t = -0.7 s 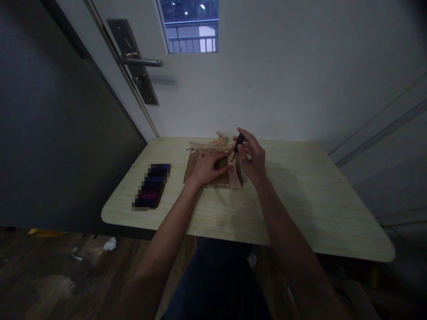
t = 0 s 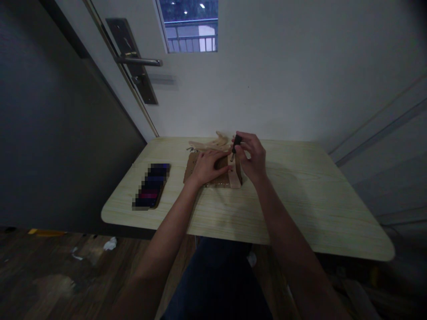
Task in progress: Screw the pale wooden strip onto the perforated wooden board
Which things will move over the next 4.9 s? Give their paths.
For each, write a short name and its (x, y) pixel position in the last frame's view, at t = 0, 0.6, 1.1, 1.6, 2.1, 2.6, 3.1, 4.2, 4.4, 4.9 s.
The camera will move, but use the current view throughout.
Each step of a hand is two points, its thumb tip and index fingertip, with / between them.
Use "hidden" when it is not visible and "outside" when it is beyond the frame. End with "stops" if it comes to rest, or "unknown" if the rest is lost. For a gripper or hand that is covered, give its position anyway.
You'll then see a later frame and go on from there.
black-handled screwdriver: (236, 144) (237, 144) (243, 142) (246, 138) (245, 139) (244, 140) (228, 147) stops
left hand: (231, 167)/(230, 154) (231, 167)/(230, 154) (231, 168)/(230, 154) (216, 153)/(221, 151) (217, 150)/(214, 149) (205, 149)/(206, 148) (192, 150)/(195, 150) (200, 150)/(200, 153) stops
right hand: (236, 146)/(236, 135) (234, 148)/(235, 134) (236, 145)/(246, 132) (243, 143)/(251, 127) (241, 142)/(249, 128) (238, 143)/(246, 130) (223, 150)/(230, 140) stops

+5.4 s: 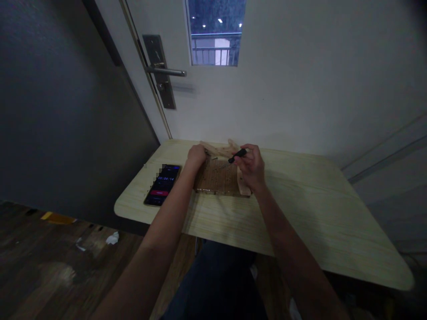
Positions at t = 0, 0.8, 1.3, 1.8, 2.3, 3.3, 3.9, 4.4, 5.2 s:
black-handled screwdriver: (238, 155) (246, 152) (255, 150) (265, 149) (250, 158) (251, 160) (250, 159) (256, 157) (260, 154)
pale wooden strip: (243, 182) (243, 182) (243, 182) (243, 182) (243, 174) (243, 177) stops
left hand: (204, 155)/(202, 152) (211, 152)/(213, 153) (237, 158)/(238, 163) (238, 156)/(239, 160) (233, 162)/(234, 165) (236, 164)/(235, 163) (236, 164)/(236, 163) (236, 163)/(241, 163) (242, 173)/(243, 173)
right hand: (234, 157)/(242, 149) (243, 152)/(252, 145) (253, 150)/(259, 142) (264, 149)/(261, 142) (242, 157)/(243, 151) (244, 161)/(242, 152) (244, 159)/(244, 154) (253, 158)/(249, 149) (258, 156)/(254, 148)

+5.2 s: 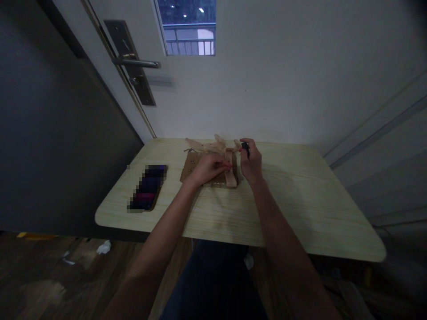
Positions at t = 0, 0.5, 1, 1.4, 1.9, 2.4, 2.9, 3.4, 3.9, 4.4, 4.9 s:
black-handled screwdriver: (246, 148) (244, 151) (237, 155) (237, 154) (237, 154) (237, 154) (237, 156) (237, 156) (250, 141) (240, 145) (237, 146)
right hand: (244, 151)/(239, 142) (239, 151)/(237, 142) (230, 153)/(229, 148) (233, 151)/(228, 147) (232, 151)/(227, 147) (231, 152)/(227, 146) (229, 153)/(226, 148) (230, 153)/(230, 145) (252, 140)/(254, 130) (241, 147)/(243, 134) (238, 149)/(236, 136)

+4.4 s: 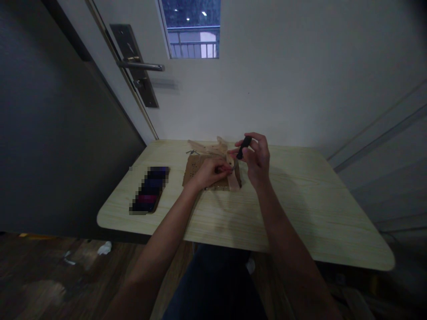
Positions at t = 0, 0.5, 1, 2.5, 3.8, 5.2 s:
right hand: (244, 149)/(247, 137) (241, 152)/(239, 138) (244, 150)/(238, 138) (240, 151)/(238, 138) (239, 152)/(240, 138) (235, 153)/(238, 137)

